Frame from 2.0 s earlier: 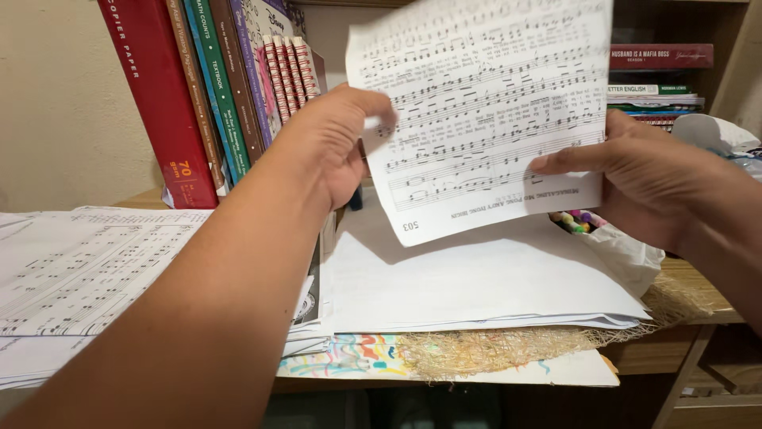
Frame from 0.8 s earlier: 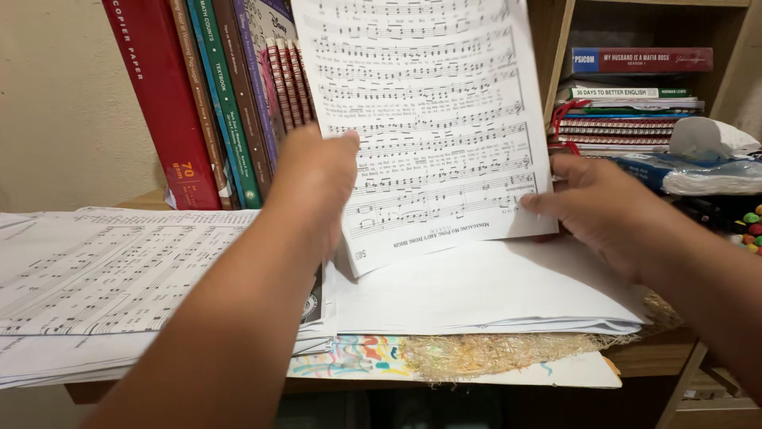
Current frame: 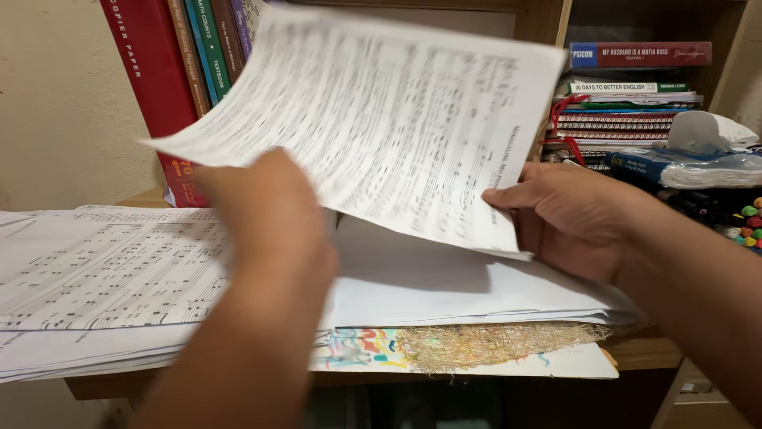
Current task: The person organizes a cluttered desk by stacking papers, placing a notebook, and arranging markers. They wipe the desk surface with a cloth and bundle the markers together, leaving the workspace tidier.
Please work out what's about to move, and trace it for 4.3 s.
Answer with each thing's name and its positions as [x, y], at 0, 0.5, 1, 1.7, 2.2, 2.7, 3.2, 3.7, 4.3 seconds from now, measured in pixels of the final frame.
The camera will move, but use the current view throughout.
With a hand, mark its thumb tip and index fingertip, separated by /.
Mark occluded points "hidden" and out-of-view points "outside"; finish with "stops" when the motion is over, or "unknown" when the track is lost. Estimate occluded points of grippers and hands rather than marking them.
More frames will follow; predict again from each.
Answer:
sheet music pages: [375, 133] [286, 258] [146, 275] [107, 257] [128, 261] stops
blank white sheets with faint stamp: [458, 280] [458, 280] [458, 280] [458, 280] [458, 280] [458, 280] [483, 248] [520, 247] [410, 212]
left hand: [299, 153]/[258, 145] [294, 184]/[280, 197] [436, 283]/[374, 211] [302, 269]/[299, 261] [305, 275]/[313, 275] [440, 290]/[379, 276] [459, 341]/[408, 264] [526, 230]/[458, 230] [394, 171]/[398, 171]
right hand: [484, 191]/[470, 189] [417, 225]/[416, 235] [379, 202]/[369, 222] [392, 220]/[392, 214] [400, 251]/[408, 229] [453, 311]/[433, 252] [540, 196]/[530, 196] [545, 154]/[526, 162] [464, 175]/[447, 174]

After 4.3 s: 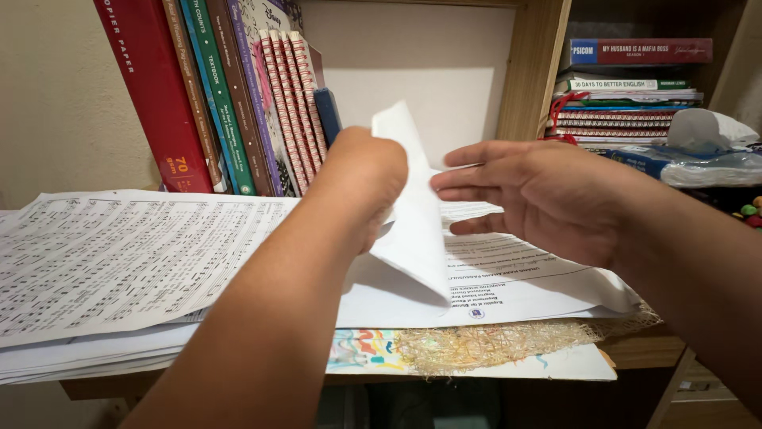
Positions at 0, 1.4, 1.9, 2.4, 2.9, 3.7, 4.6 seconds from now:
blank white sheets with faint stamp: [411, 203] [452, 137] [397, 108] [322, 103] [164, 258] [36, 259] [41, 269]
left hand: [394, 160]/[397, 161] [344, 158]/[355, 120] [277, 95]/[266, 134] [195, 105]/[98, 125] [378, 185]/[363, 200] [310, 214]/[305, 235] [312, 277]/[272, 268]
right hand: [465, 165]/[447, 164] [537, 158]/[541, 134] [525, 112]/[519, 109] [446, 150]/[453, 165] [383, 191]/[383, 205] [332, 204]/[332, 223] [311, 237]/[318, 245]

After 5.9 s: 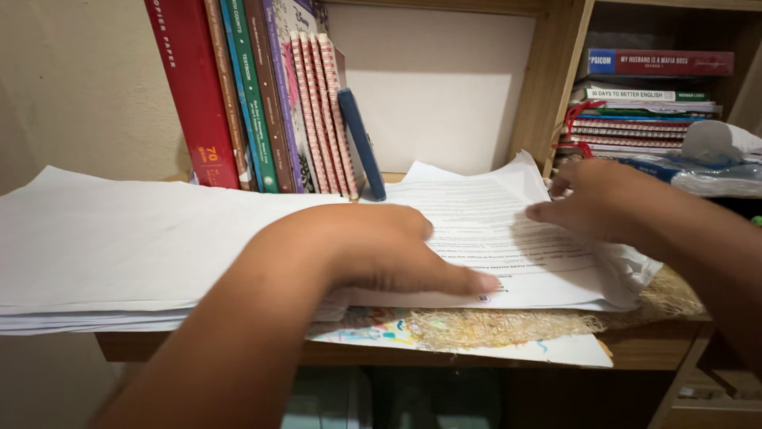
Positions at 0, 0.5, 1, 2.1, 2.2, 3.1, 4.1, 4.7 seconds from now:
printed test papers: [488, 236] [515, 216] [492, 231] [516, 113] [512, 113] [382, 83] [267, 246] [128, 241]
left hand: [480, 289]/[402, 263] [500, 306]/[424, 263] [403, 147]/[386, 163] [429, 82]/[437, 70] [420, 95]/[430, 87] [259, 149]/[316, 133] [361, 188]/[342, 207] [327, 197]/[304, 215]
right hand: [521, 216]/[551, 201] [542, 179]/[554, 193] [538, 183]/[560, 160] [594, 153]/[588, 141] [577, 171]/[576, 156] [501, 158]/[486, 154] [388, 199]/[385, 214] [368, 223]/[361, 224]

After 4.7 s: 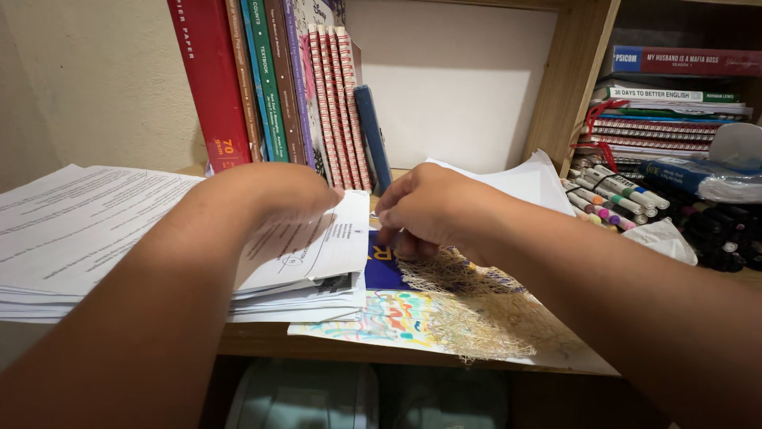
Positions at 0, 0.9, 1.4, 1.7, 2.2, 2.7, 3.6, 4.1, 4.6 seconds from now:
printed test papers: [143, 226] [194, 234] stops
white paper with partial text: [518, 185] [518, 185] [518, 185] [518, 185] [485, 195] [513, 152] [498, 99] [493, 72] [367, 182]
left hand: [339, 190]/[316, 208] [388, 212]/[362, 203] [506, 248]/[495, 245] [474, 254]/[475, 264] [469, 237]/[466, 240] [446, 191]/[450, 198] [425, 147]/[419, 148] [444, 136]/[427, 123] [353, 112]/[312, 103]
right hand: [381, 218]/[374, 219] [402, 208]/[391, 205] [561, 202]/[545, 190] [578, 180]/[569, 201] [522, 184]/[511, 205] [566, 151]/[545, 147] [604, 104]/[582, 115] [535, 144]/[526, 148] [433, 189]/[435, 199]

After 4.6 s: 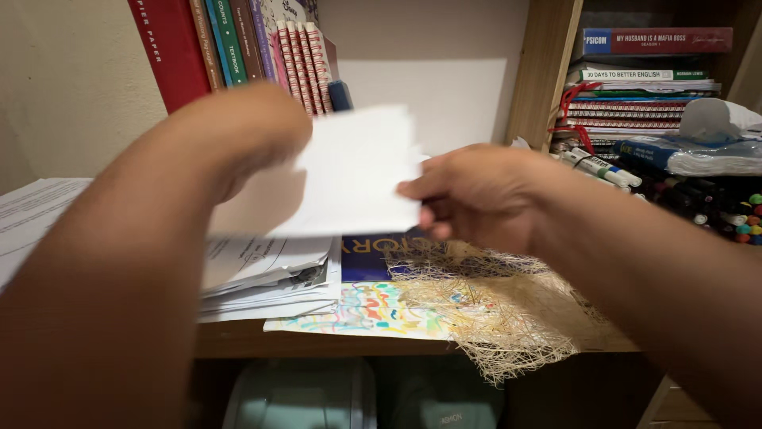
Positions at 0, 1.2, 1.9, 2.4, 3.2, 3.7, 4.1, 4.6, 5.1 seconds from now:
white paper with partial text: [327, 179] [88, 217] [139, 225] stops
white paper stack with black-bordered sheet: [503, 206] [503, 206] [503, 206] [472, 187] [478, 107] [474, 109] [481, 100] [428, 142] [311, 237]
left hand: [316, 108]/[276, 102] [331, 239]/[304, 243] [391, 217]/[375, 210] [404, 238]/[405, 238] [425, 170]/[420, 167] [391, 98]/[386, 117] [402, 108]/[388, 110] [208, 63]/[187, 80] [341, 180]/[329, 169]
right hand: [400, 182]/[404, 192] [342, 219]/[333, 228] [539, 153]/[540, 163] [545, 169]/[549, 183] [578, 133]/[564, 121] [615, 127]/[602, 120] [550, 161]/[547, 158] [571, 178]/[564, 187] [412, 195]/[407, 209]

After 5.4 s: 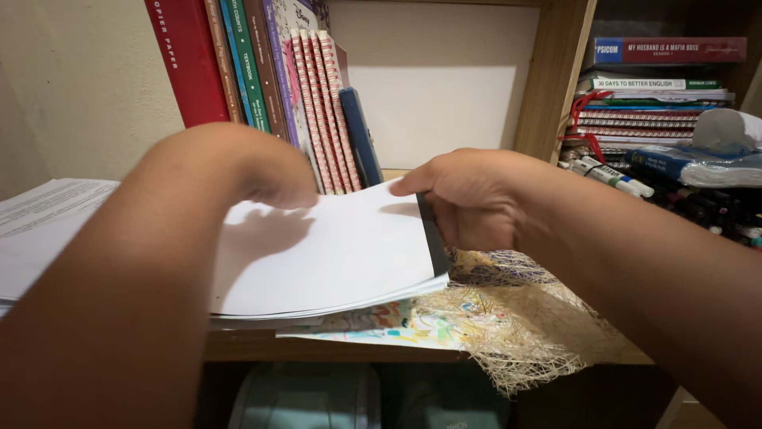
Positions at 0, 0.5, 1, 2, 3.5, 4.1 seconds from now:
white paper stack with black-bordered sheet: [286, 250] [275, 251] [261, 256] [250, 254] stops
blue Victory card with colorful drawing: [417, 316] [417, 316] [417, 316] [421, 295] [440, 211] [395, 190]
straw fiber mesh: [530, 313] [530, 313] [530, 313] [520, 298] [523, 236] [521, 272]
left hand: [301, 192]/[291, 188] [309, 199]/[297, 196] [351, 212]/[323, 220] [344, 238]/[320, 193] [355, 167]/[354, 183] [379, 151]/[367, 152]
right hand: [390, 189]/[385, 204] [375, 206]/[379, 218] [357, 210]/[346, 222] [407, 246]/[420, 223] [481, 129]/[487, 150] [483, 82]/[470, 99]

